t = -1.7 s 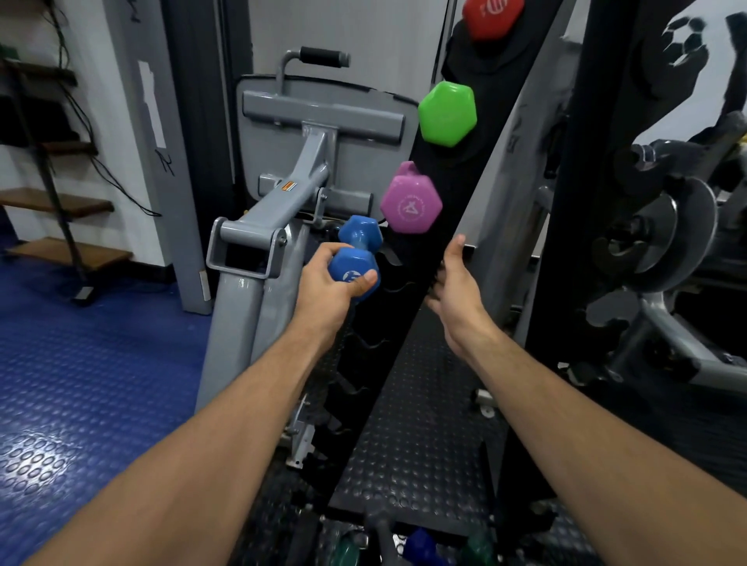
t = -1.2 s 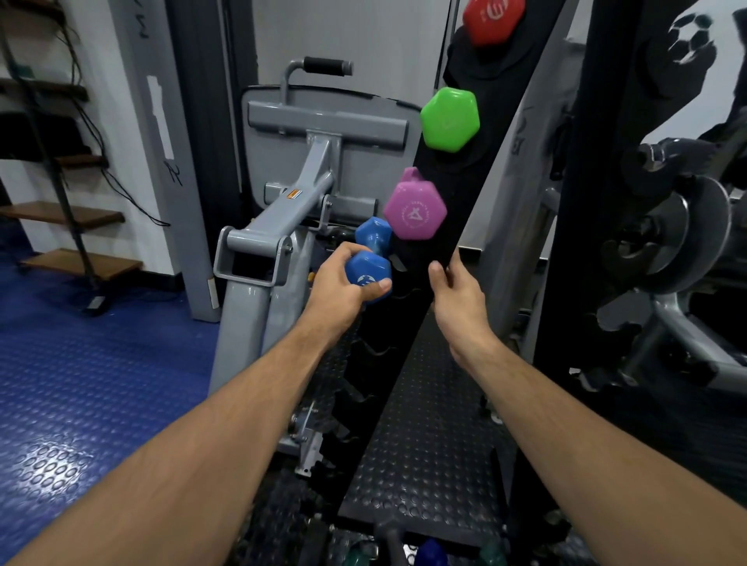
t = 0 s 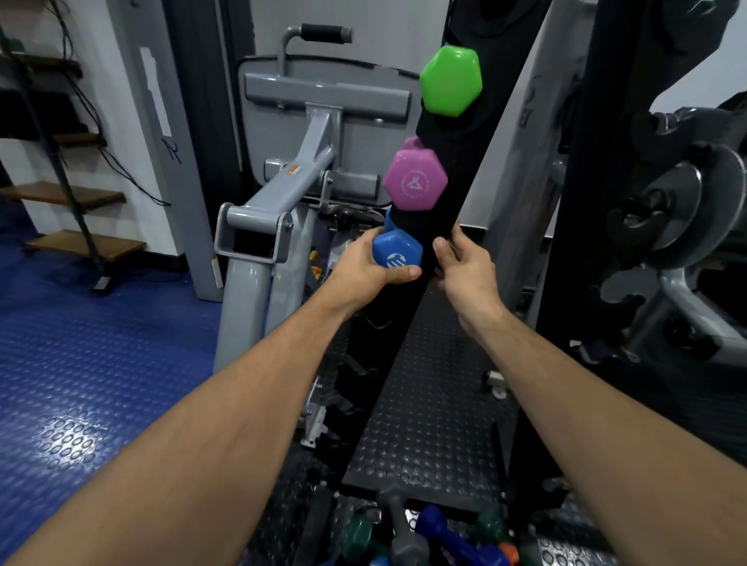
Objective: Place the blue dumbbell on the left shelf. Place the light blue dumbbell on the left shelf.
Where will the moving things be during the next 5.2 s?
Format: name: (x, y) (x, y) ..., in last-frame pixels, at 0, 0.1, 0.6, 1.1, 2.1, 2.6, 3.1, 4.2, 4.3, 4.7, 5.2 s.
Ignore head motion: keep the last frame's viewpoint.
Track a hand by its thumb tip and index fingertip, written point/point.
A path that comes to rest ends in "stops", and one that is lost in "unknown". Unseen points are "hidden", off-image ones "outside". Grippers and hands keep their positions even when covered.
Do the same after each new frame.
left hand: (418, 279)/(401, 241) (416, 279)/(400, 245) (422, 276)/(395, 246) (409, 327)/(373, 298) outside/(427, 547) outside outside outside outside outside (429, 563)/(415, 523)
right hand: (432, 240)/(442, 215) (432, 240)/(442, 216) (434, 242)/(446, 217) (437, 291)/(451, 271) (457, 548)/(458, 535) outside outside outside outside outside outside

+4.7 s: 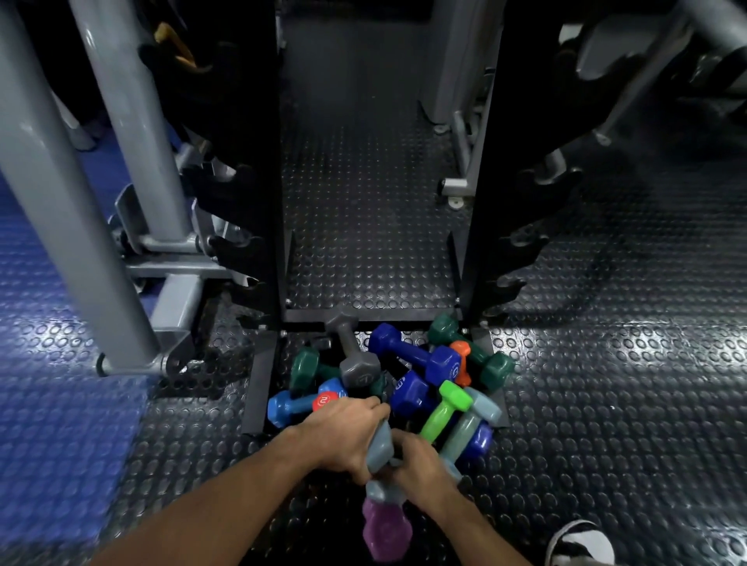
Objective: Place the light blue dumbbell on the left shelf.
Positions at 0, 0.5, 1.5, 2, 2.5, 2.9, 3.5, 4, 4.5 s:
light blue dumbbell: (382, 460) (371, 388) (322, 257) (170, 94) outside outside outside (185, 44) (180, 54)
left hand: (370, 475)/(379, 424) (360, 386)/(346, 349) (259, 253)/(263, 256) outside/(108, 126) unknown
right hand: (373, 465)/(375, 452) (406, 392)/(386, 391) (386, 229)/(394, 252) outside/(284, 37) outside outside outside outside (244, 5)/(294, 35)

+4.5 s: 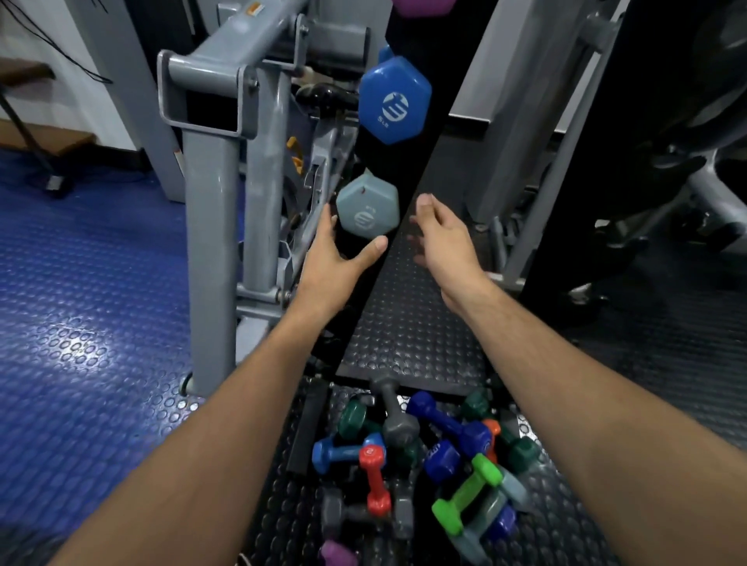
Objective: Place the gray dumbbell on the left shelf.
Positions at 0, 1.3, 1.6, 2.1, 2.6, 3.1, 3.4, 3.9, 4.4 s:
gray 7 lb dumbbell: (393, 408) (395, 403) (393, 405) (397, 384) (341, 372) (296, 278) (308, 240) (328, 234) (334, 246)
left hand: (386, 240)/(346, 201) (399, 381)/(384, 367) (390, 386)/(382, 373) (384, 363)/(368, 361) (320, 348)/(309, 360) (290, 235)/(278, 244) (313, 189)/(306, 202) (310, 170)/(327, 192) (320, 171)/(340, 188)
right hand: (418, 192)/(426, 194) (380, 421)/(418, 418) (381, 426)/(410, 423) (406, 397)/(426, 384) (353, 378)/(377, 364) (311, 330)/(329, 306) (293, 278)/(325, 277) (318, 258)/(332, 278) (339, 254)/(327, 272)

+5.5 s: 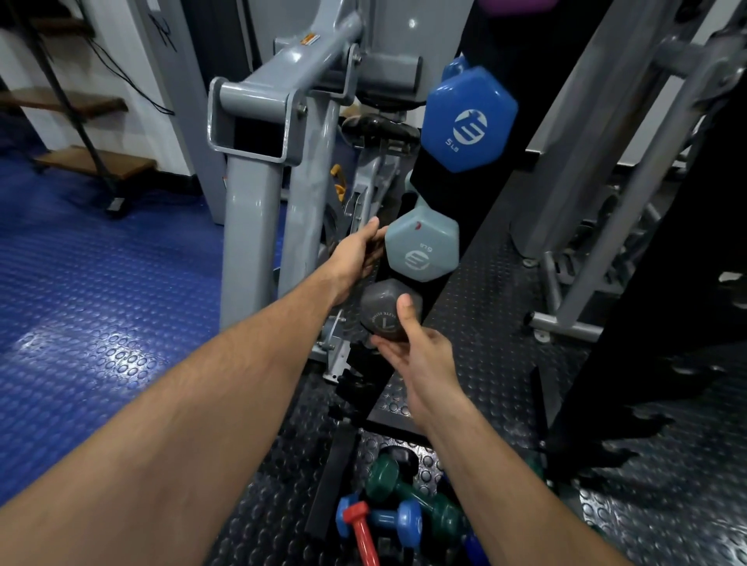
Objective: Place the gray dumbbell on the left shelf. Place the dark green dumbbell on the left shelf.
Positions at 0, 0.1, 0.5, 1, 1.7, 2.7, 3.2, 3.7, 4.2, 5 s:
dark green dumbbell: (412, 496) (412, 496) (412, 496) (412, 496) (416, 495) (386, 443) (324, 378) (351, 322) (360, 327) (369, 351)
left hand: (381, 222)/(404, 235) (377, 222)/(393, 236) (333, 291)/(347, 291) (383, 466)/(372, 465) (416, 473)/(379, 462) (365, 420)/(339, 415) (320, 331)/(281, 333) (353, 267)/(350, 276) (351, 264)/(361, 276) (370, 281)/(383, 289)
right hand: (402, 299)/(393, 320) (404, 301)/(396, 321) (433, 376)/(434, 380) (460, 530)/(470, 528) (441, 491)/(447, 502) (430, 451)/(436, 448) (357, 406)/(354, 412) (356, 352)/(354, 360) (384, 350)/(348, 357) (386, 347)/(370, 362)

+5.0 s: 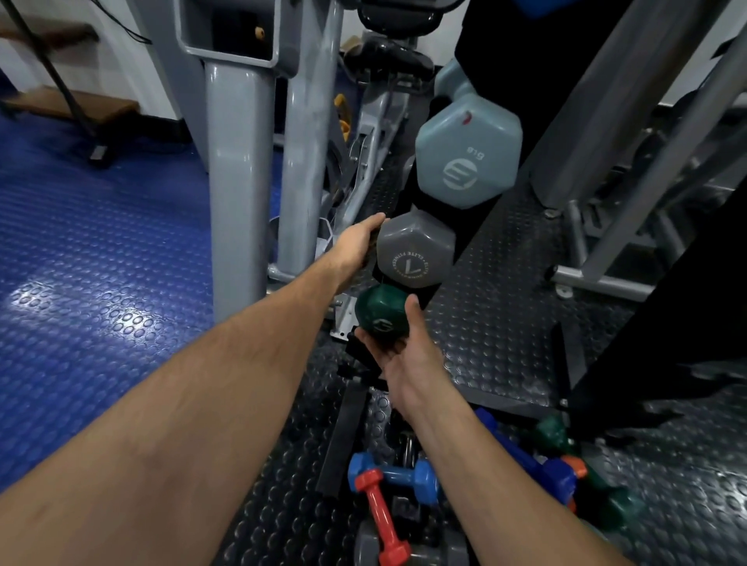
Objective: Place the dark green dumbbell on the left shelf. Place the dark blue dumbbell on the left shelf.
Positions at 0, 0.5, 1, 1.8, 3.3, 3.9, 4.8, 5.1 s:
dark blue dumbbell: (528, 459) (528, 459) (528, 459) (522, 455) (325, 387) (334, 319) (367, 343) (365, 343)
left hand: (384, 223)/(400, 232) (345, 281)/(355, 285) (443, 410)/(434, 414) (499, 429)/(474, 418) (309, 336)/(290, 339) (329, 271)/(319, 273) (351, 247)/(365, 266) (359, 259)/(376, 282)
right hand: (405, 298)/(386, 316) (444, 376)/(431, 387) (555, 482)/(565, 479) (535, 483)/(562, 461) (341, 418)/(358, 417) (339, 356)/(342, 356) (374, 359)/(336, 363) (387, 348)/(358, 358)

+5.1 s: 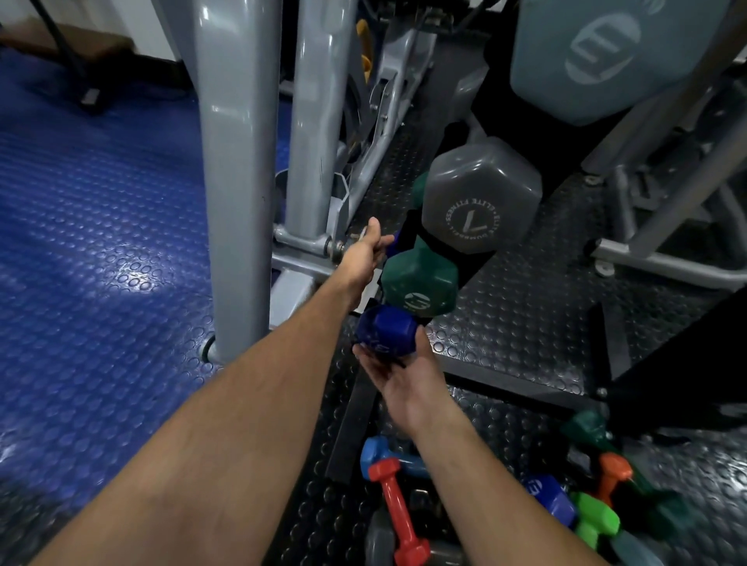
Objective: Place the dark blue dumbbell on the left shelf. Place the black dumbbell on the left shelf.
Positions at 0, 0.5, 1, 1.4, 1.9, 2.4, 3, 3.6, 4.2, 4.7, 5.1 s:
black dumbbell: (439, 424) (439, 424) (439, 424) (430, 431) (431, 432) (443, 410) (446, 419) (376, 434) (332, 337) (357, 318) (369, 349)
small blue dumbbell: (394, 460) (394, 460) (394, 460) (434, 467) (433, 479) (430, 494) (462, 501) stops
left hand: (383, 218)/(401, 248) (341, 327)/(362, 344) (428, 425)/(420, 434) (451, 432)/(422, 420) (447, 433)/(427, 431) (464, 395)/(460, 393) (470, 393)/(453, 387) (364, 383)/(346, 391) (323, 285)/(325, 300) (341, 264)/(362, 275) (351, 253)/(364, 274)
right hand: (413, 327)/(378, 336) (430, 444)/(436, 439) (459, 444)/(465, 444) (434, 470)/(449, 451) (414, 492)/(444, 476) (397, 502)/(436, 491) (478, 468)/(477, 466) (389, 494)/(408, 467) (332, 383)/(339, 376) (358, 348)/(363, 347) (382, 352)/(364, 353)

